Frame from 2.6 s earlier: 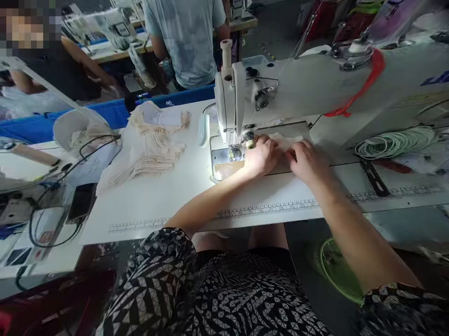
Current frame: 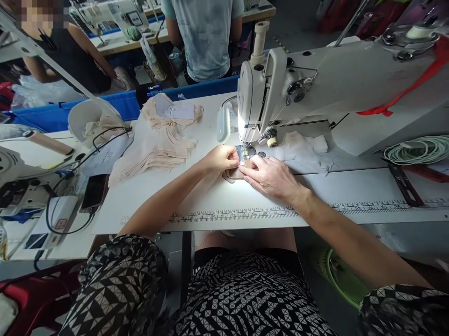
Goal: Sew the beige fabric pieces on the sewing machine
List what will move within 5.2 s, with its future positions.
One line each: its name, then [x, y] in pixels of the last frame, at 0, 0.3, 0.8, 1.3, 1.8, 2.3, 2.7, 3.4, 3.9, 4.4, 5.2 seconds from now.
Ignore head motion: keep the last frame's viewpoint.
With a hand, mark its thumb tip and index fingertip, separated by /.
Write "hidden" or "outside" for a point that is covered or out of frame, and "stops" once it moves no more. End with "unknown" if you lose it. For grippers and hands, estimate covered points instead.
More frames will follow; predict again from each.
sheer beige fabric piece: [223, 180] [225, 178] [226, 178] [226, 178] [232, 178] [239, 170] [241, 170] [240, 163] [228, 163] [212, 187] [191, 194]
left hand: [237, 164]/[235, 164] [238, 165]/[236, 166] [240, 166]/[236, 165] [240, 159]/[238, 159] [230, 173]/[242, 170] [239, 166]/[243, 162] [241, 166]/[239, 167] [242, 166]/[243, 167] [234, 155]/[233, 156] [221, 162]/[219, 170] [199, 165]/[198, 171]
right hand: [245, 175]/[243, 170] [248, 175]/[245, 172] [250, 173]/[246, 172] [246, 175]/[244, 173] [246, 174]/[245, 174] [257, 164]/[252, 166] [258, 165]/[252, 168] [261, 148]/[261, 158] [261, 157]/[257, 159] [222, 165]/[231, 159] [241, 172]/[244, 181]

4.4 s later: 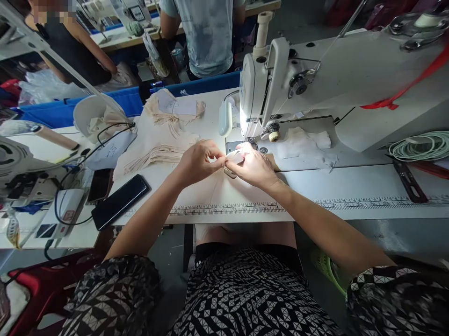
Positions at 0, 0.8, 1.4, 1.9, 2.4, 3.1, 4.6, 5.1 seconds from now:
sheer beige fabric piece: [214, 182] [193, 188] [182, 172] stops
sheer beige fabric piece: hidden hidden [184, 149] [208, 194] [217, 187] [217, 189] [210, 177] [205, 173]
left hand: [223, 158]/[220, 166] [201, 160]/[200, 167] [183, 145]/[186, 149] [202, 166]/[200, 173] [242, 159]/[239, 163] [242, 161]/[238, 164] [244, 165]/[243, 165] [245, 166]/[241, 167]
right hand: [224, 161]/[233, 155] [242, 168]/[245, 177] [261, 166]/[259, 170] [242, 184]/[242, 173] [246, 171]/[249, 169] [261, 163]/[253, 163] [271, 159]/[257, 157] [262, 143]/[257, 152]

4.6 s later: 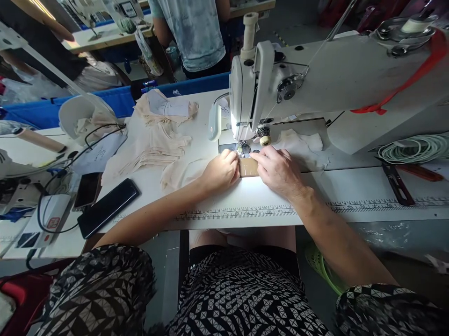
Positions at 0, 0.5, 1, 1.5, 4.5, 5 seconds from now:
black smartphone: [108, 207] [108, 207] [108, 207] [108, 207] [39, 220] [36, 221]
sheer beige fabric piece: [203, 179] [199, 175] [198, 173] [214, 170] hidden hidden
left hand: [238, 167]/[237, 167] [239, 167]/[236, 168] [239, 164]/[238, 165] [218, 149]/[219, 146] [64, 213]/[36, 227] unknown
right hand: [264, 161]/[251, 159] [255, 145]/[251, 154] [255, 143]/[253, 155] [235, 175]/[232, 167] unknown

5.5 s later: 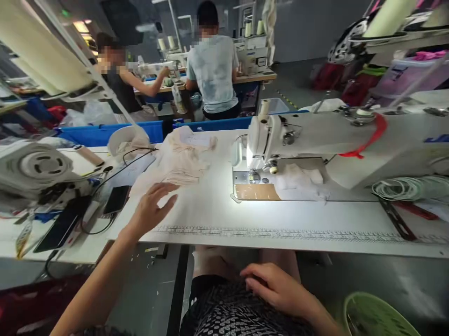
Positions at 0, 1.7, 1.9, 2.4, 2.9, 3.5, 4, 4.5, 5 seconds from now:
sheer beige fabric piece: hidden hidden hidden [194, 173] [197, 182] [196, 181] [225, 200] [231, 204] [231, 205]
left hand: [174, 196]/[179, 189] [259, 184]/[257, 186] [234, 182]/[233, 185] [192, 171]/[194, 170] [200, 172]/[200, 173] [198, 186]/[194, 188] [241, 189]/[233, 190] [247, 191]/[243, 192] [248, 191]/[245, 193]
right hand: [247, 278]/[239, 282] [302, 187]/[307, 189] [305, 186]/[308, 189] [316, 182]/[312, 180] [265, 201]/[259, 194] [255, 201]/[252, 196] [252, 202]/[252, 201] [258, 199]/[253, 198] [263, 197]/[258, 199]

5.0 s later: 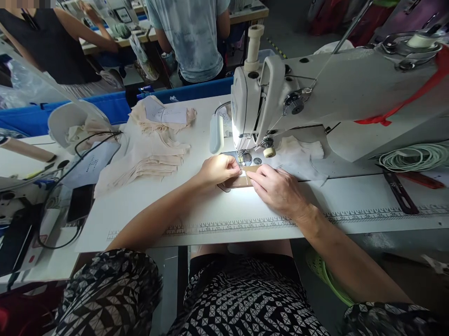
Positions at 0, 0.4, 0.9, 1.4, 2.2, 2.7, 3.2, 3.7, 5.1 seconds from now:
sheer beige fabric piece: [220, 189] [221, 189] [226, 179] [236, 177] [238, 175] [235, 171] [211, 177] [216, 191] [169, 186]
left hand: [238, 172]/[235, 175] [239, 170]/[235, 172] [239, 189]/[244, 179] [240, 176]/[239, 174] [242, 176]/[240, 176] [239, 170]/[239, 169] [217, 158]/[216, 167] [221, 174]/[216, 181] [190, 168]/[185, 173]
right hand: [254, 178]/[249, 179] [253, 181]/[244, 177] [252, 179]/[244, 177] [260, 171]/[252, 174] [261, 150]/[267, 164] [263, 152]/[264, 164] [247, 172]/[243, 175] [231, 174]/[233, 172] [240, 202]/[239, 189]

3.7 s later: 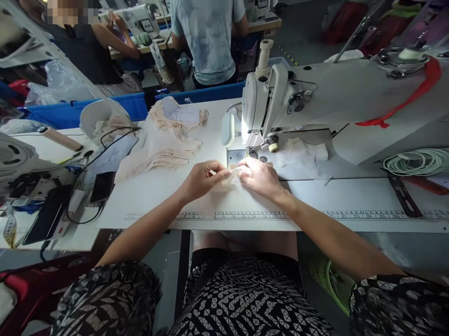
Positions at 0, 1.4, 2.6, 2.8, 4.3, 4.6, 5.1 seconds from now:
sheer beige fabric piece: [223, 187] [180, 179] stops
sheer beige fabric piece: hidden [202, 186] [216, 188] [216, 188] [206, 179] stops
left hand: [228, 169]/[223, 177] [200, 162]/[196, 168] [240, 169]/[236, 170] [240, 168]/[236, 170] [244, 173]/[245, 170] stops
right hand: [238, 172]/[240, 171] [245, 199]/[245, 187] [255, 175]/[249, 172] [252, 177]/[246, 173] [263, 160]/[257, 162] [265, 149]/[266, 162] [265, 149]/[264, 163]

